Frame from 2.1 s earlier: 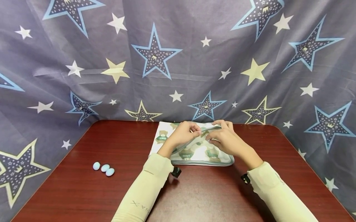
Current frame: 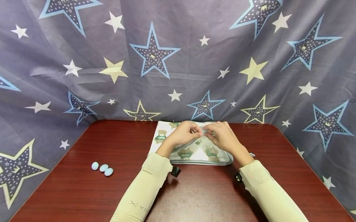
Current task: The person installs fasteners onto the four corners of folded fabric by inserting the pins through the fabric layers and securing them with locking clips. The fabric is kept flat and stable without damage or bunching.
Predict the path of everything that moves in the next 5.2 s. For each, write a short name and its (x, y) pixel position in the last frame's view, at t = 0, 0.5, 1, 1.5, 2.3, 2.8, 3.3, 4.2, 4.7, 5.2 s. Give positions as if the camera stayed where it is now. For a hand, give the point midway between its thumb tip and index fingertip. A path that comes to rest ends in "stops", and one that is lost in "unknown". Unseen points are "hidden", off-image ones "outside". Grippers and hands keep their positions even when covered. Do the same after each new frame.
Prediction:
light blue oval locking clip: (108, 172) (108, 172) (108, 172) (108, 172) (108, 172) (108, 172) (108, 172) (123, 158) (139, 142) (161, 136)
left hand: (197, 134) (197, 135) (198, 136) (194, 135) (158, 151) (132, 164) (111, 177) (122, 159) (138, 142) (158, 136)

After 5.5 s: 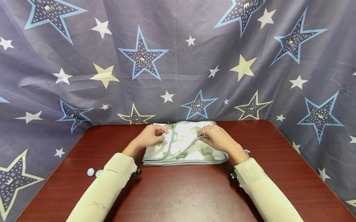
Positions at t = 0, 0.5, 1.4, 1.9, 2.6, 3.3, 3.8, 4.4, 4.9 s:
light blue oval locking clip: (165, 134) (181, 132) (193, 132) (193, 132) (193, 131) hidden hidden (175, 127) (175, 127)
left hand: (161, 135) (178, 132) (189, 131) (190, 131) (189, 131) (191, 132) (194, 139) (167, 128) (170, 132)
right hand: (194, 138) (194, 138) (194, 139) (194, 140) (194, 136) (195, 135) (199, 134) (216, 124) (221, 129)

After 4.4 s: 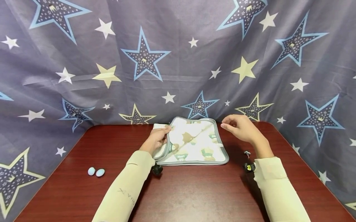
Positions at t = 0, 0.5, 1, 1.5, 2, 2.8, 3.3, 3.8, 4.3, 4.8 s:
fastener pin with light blue head: (246, 152) (246, 152) (246, 152) hidden hidden (239, 145) (232, 142) (225, 140) (218, 138) (209, 136)
left hand: (168, 128) (171, 132) (170, 131) (182, 138) (189, 153) (190, 159) (191, 158) (191, 154) (190, 148) (189, 143)
right hand: (217, 125) (222, 131) (235, 143) (237, 151) (238, 153) (232, 147) (225, 143) (217, 141) (211, 140) (202, 137)

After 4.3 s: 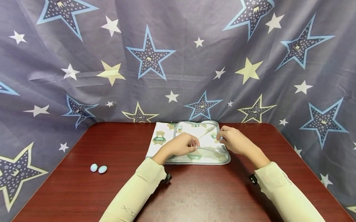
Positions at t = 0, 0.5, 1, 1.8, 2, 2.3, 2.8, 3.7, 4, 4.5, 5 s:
fastener pin with light blue head: (221, 138) (213, 136) (206, 141) hidden hidden hidden hidden hidden hidden hidden hidden
left hand: (193, 148) (192, 143) (190, 138) (188, 136) (188, 136) (189, 137) (190, 139) stops
right hand: (214, 140) (205, 137) (199, 142) (196, 144) (196, 143) (195, 142) (197, 139) (196, 137) (195, 137) (196, 138) (197, 139)

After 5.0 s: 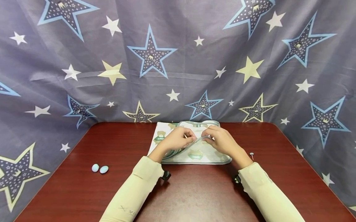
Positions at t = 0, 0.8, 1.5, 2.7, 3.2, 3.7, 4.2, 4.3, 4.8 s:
light blue oval locking clip: (104, 170) (104, 170) hidden (110, 161) (127, 153) (151, 142) (171, 133) (176, 133) (189, 130)
left hand: (190, 139) (160, 148) (116, 159) (109, 163) (126, 155) (150, 144) (170, 134) (173, 132) (186, 129)

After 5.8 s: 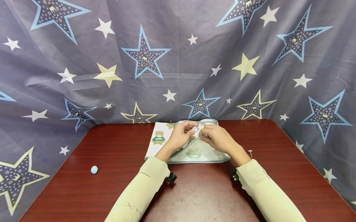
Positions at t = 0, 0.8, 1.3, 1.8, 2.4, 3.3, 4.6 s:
light blue oval locking clip: (195, 129) (195, 130) (195, 131) (195, 131) (196, 133) (200, 138) hidden
left hand: (192, 128) (191, 129) (192, 130) (190, 130) (193, 132) (195, 140) (172, 128)
right hand: (196, 138) (195, 138) (195, 139) (195, 137) (195, 136) (197, 137) (230, 141)

